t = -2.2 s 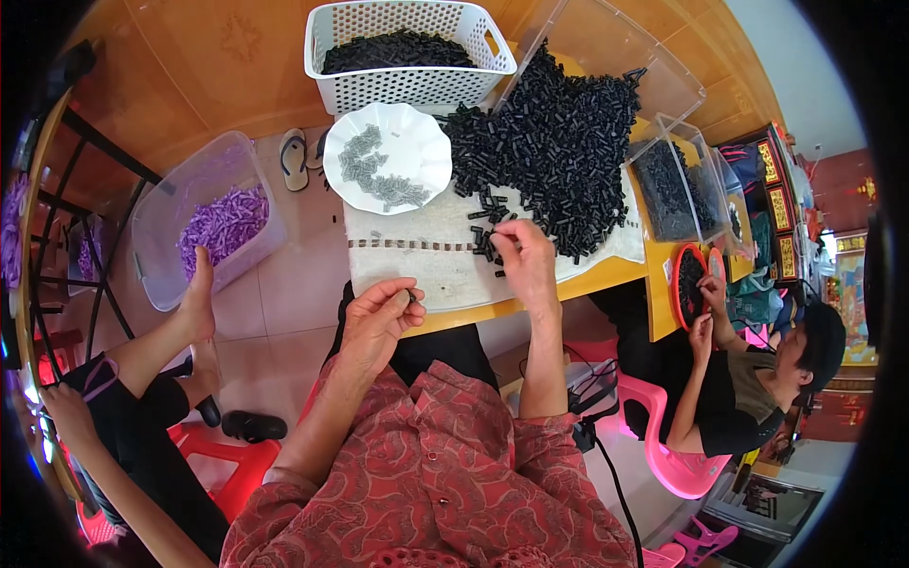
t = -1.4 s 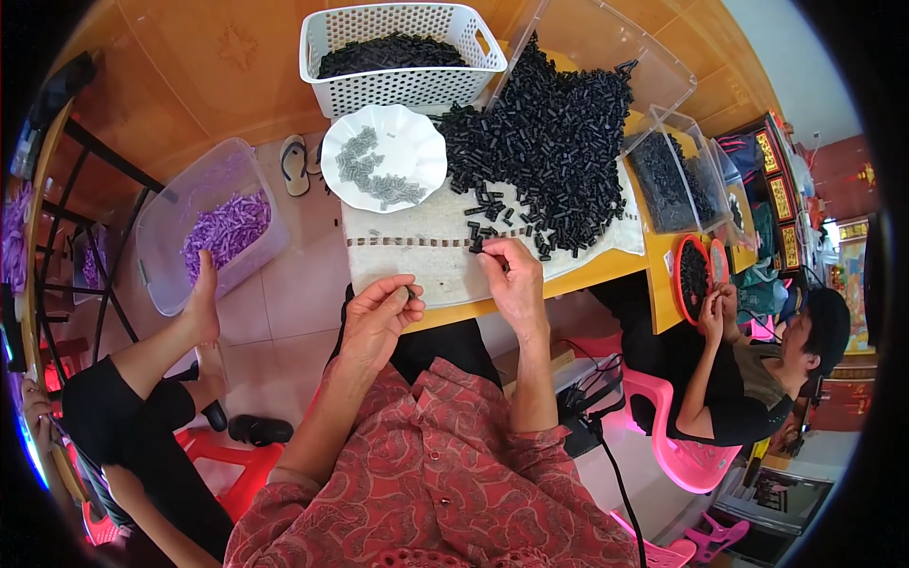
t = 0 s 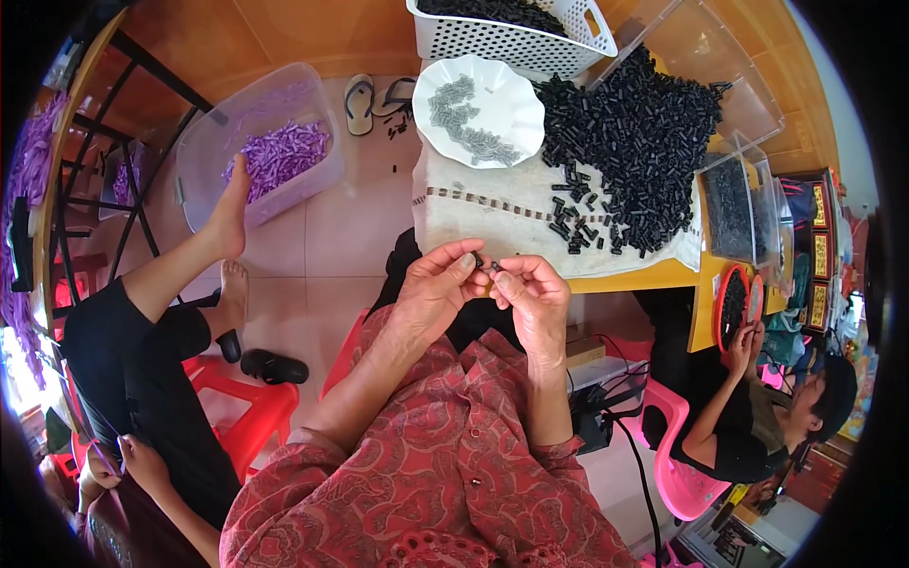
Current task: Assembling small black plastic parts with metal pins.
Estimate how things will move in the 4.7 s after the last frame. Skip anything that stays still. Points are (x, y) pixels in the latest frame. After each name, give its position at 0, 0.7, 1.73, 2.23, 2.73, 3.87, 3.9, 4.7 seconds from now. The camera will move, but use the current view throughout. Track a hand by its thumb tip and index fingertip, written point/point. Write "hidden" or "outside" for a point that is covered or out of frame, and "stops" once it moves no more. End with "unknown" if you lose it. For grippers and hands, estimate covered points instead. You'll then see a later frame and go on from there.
small black plastic plunger: (494, 267) (486, 272) (482, 273) (482, 272) (481, 270) (487, 275) (487, 274) (482, 280)
right hand: (501, 276)/(502, 263) (491, 281)/(494, 270) (487, 281)/(491, 272) (492, 280)/(493, 272) (487, 281)/(490, 272) (488, 279)/(503, 274) (489, 279)/(504, 275) (478, 286)/(498, 257)

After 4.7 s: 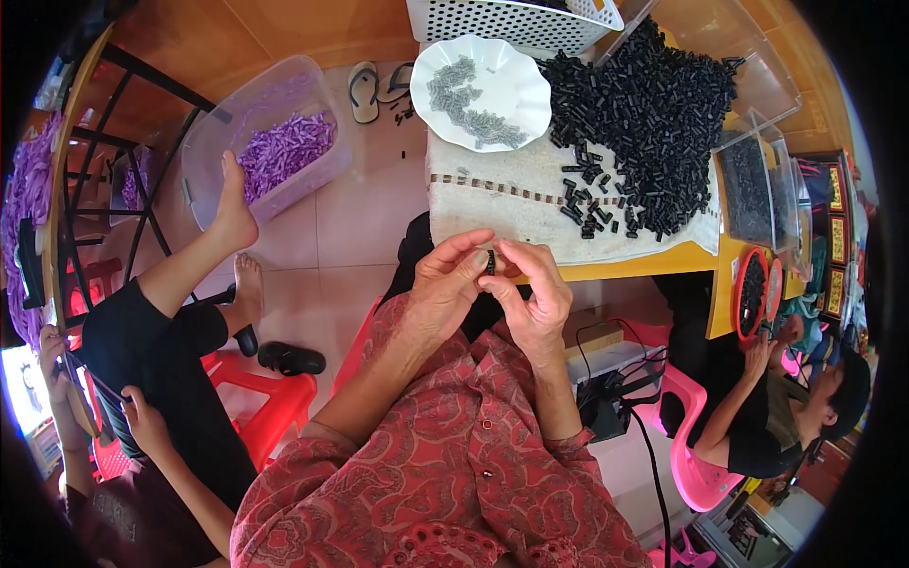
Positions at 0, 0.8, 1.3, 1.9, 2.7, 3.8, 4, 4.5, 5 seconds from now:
left hand: (475, 256)/(486, 234) (488, 282)/(503, 237) (493, 292)/(497, 246) (484, 266)/(495, 232) (480, 258)/(491, 233) (518, 0)/outside (507, 87)/(507, 79) (496, 231)/(500, 219) (497, 249)/(498, 237)
right hand: (487, 276)/(505, 245) (494, 276)/(516, 250) (495, 278)/(513, 256) (492, 278)/(511, 248) (496, 272)/(506, 244) (523, 260)/(526, 246) (563, 246)/(565, 237) (580, 228)/(586, 216) (570, 230)/(578, 218)

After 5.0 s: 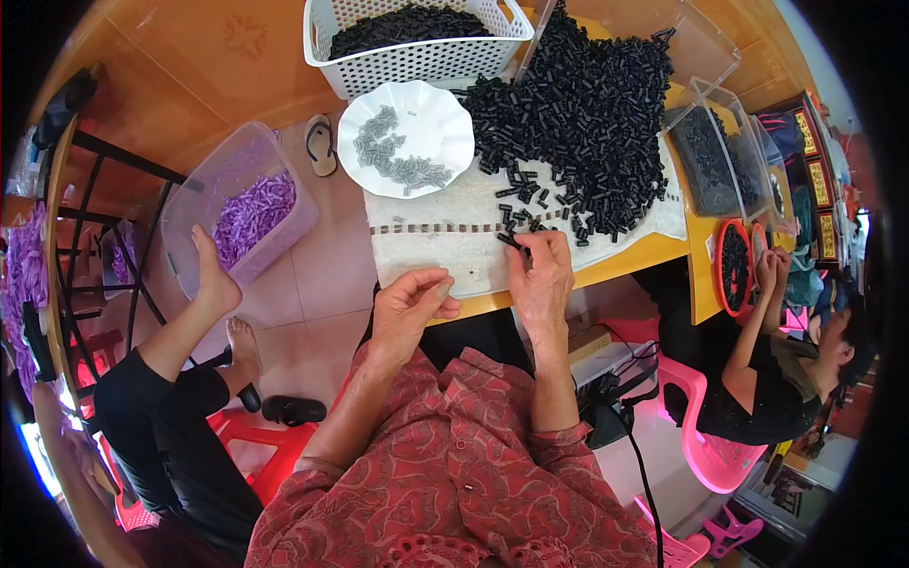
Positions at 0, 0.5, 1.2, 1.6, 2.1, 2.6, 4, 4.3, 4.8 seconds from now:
small black plastic barrel: hidden (510, 241) (493, 260) (463, 285) (452, 288) (452, 289) (427, 278) stops
tiny metal spring: hidden hidden hidden hidden hidden hidden hidden (453, 250) (438, 287)
left hand: (445, 286)/(446, 274) (444, 287)/(447, 275) (446, 290)/(451, 276) (452, 292)/(459, 274) (441, 289)/(455, 275) (441, 288)/(457, 277) (415, 281)/(430, 267) (411, 279)/(422, 260) (417, 286)/(425, 265)
right hand: (518, 252)/(523, 239) (519, 251)/(521, 237) (497, 271)/(506, 251) (471, 292)/(479, 269) (468, 297)/(475, 268) (466, 297)/(471, 275) (463, 225)/(462, 218) (462, 252)/(465, 248) (446, 291)/(452, 286)

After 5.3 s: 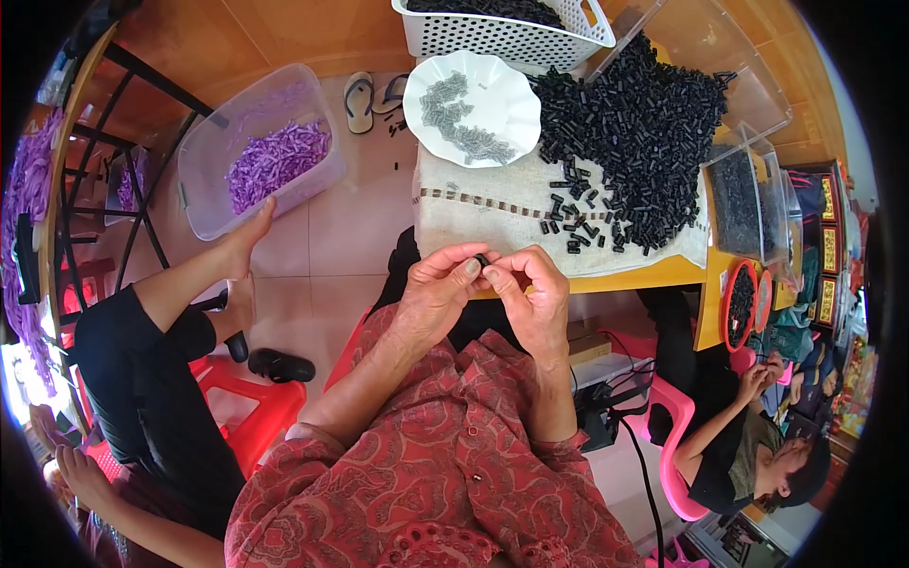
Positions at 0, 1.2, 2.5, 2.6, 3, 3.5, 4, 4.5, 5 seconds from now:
small black plastic plunger: hidden hidden (518, 269) (517, 271) (510, 276) (504, 282) (501, 282) stops
right hand: (493, 269)/(501, 268) (588, 228)/(586, 217) (524, 277)/(525, 258) (522, 279)/(523, 259) (517, 288)/(521, 267) (512, 293)/(515, 275) (508, 294)/(510, 279) (504, 290)/(505, 281) (498, 291)/(505, 288)

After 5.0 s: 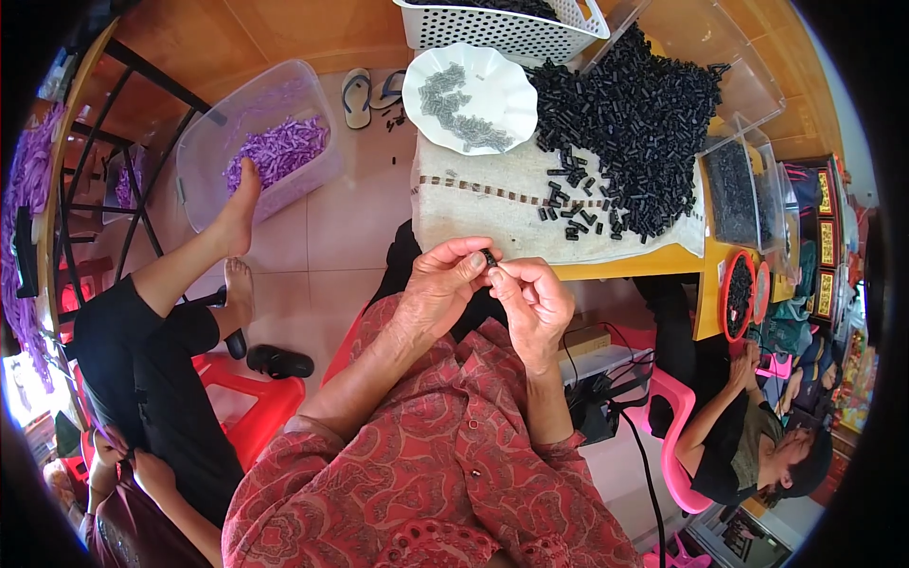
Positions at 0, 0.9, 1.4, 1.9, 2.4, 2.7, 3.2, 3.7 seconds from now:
small black plastic barrel: (489, 257) (491, 267) (504, 266) (500, 272) (497, 266) (491, 256) hidden hidden
left hand: (474, 259)/(483, 240) (481, 264)/(493, 236) (492, 292)/(508, 242) (490, 298)/(498, 250) (487, 266)/(500, 237) (485, 257)/(499, 243) (516, 72)/(521, 77) (459, 79)/(468, 73)
right hand: (497, 275)/(504, 271) (490, 280)/(511, 251) (494, 283)/(515, 256) (493, 284)/(513, 264) (502, 275)/(517, 251) (595, 509)/(596, 493) outside outside

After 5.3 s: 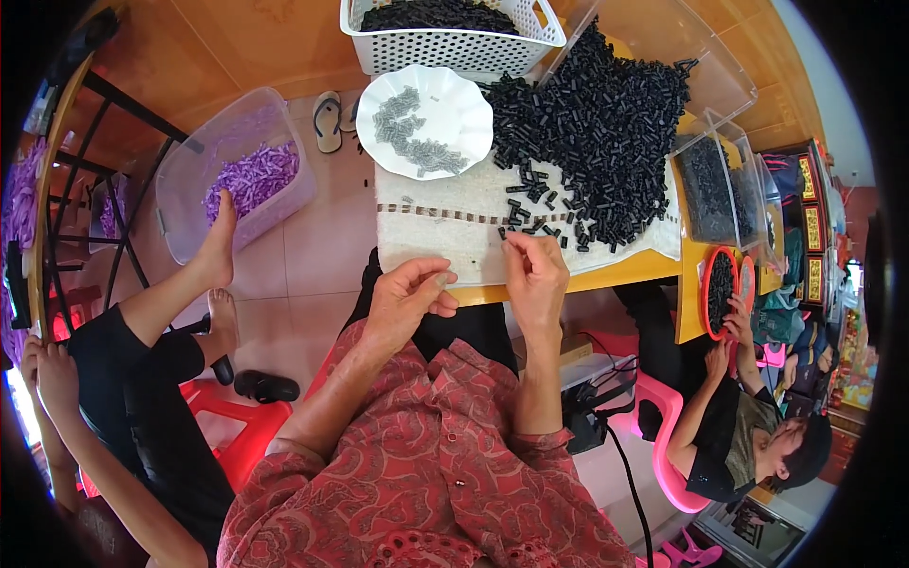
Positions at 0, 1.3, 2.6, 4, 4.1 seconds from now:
small black plastic barrel: (503, 234) (435, 272) (418, 261) (430, 272) (431, 270)
tiny metal spring: hidden hidden (449, 230) (439, 279) (439, 278)
left hand: (441, 276)/(448, 265) (421, 269)/(438, 265) (405, 261)/(417, 244) (418, 272)/(430, 257) (415, 270)/(428, 256)
right hand: (513, 248)/(514, 238) (453, 286)/(454, 271) (457, 236)/(460, 230) (447, 278)/(446, 281) (450, 277)/(446, 280)

